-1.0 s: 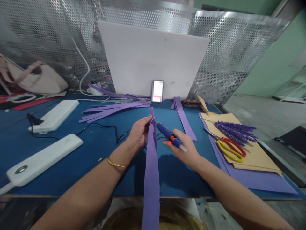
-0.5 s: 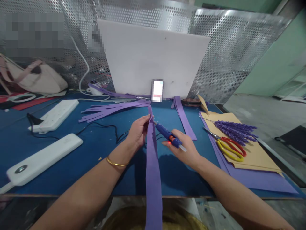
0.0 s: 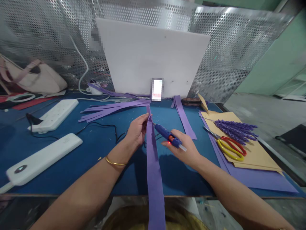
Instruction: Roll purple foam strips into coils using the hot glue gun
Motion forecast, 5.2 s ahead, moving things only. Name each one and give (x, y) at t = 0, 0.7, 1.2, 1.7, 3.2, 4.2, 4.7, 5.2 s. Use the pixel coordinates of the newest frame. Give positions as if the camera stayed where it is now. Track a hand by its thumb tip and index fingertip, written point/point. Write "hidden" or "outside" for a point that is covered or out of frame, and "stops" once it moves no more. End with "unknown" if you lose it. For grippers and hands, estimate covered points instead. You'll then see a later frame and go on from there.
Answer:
blue hot glue gun: (168, 135) (168, 136) (167, 136) (168, 136) (174, 120) stops
long purple foam strip: (153, 167) (156, 168) (157, 168) (158, 169) (165, 161) (170, 127) (170, 129) (171, 130)
left hand: (152, 115)/(150, 116) (151, 113)/(149, 116) (149, 112)/(148, 114) (149, 111)/(147, 114) (150, 112)/(148, 115) (165, 126)/(162, 126) (167, 132)/(165, 129) (168, 133)/(166, 135)
right hand: (163, 142)/(173, 143) (162, 143)/(171, 144) (162, 143)/(171, 145) (162, 143)/(172, 145) (169, 129)/(161, 137) (170, 132)/(177, 130) (174, 130)/(179, 132) (174, 127)/(179, 131)

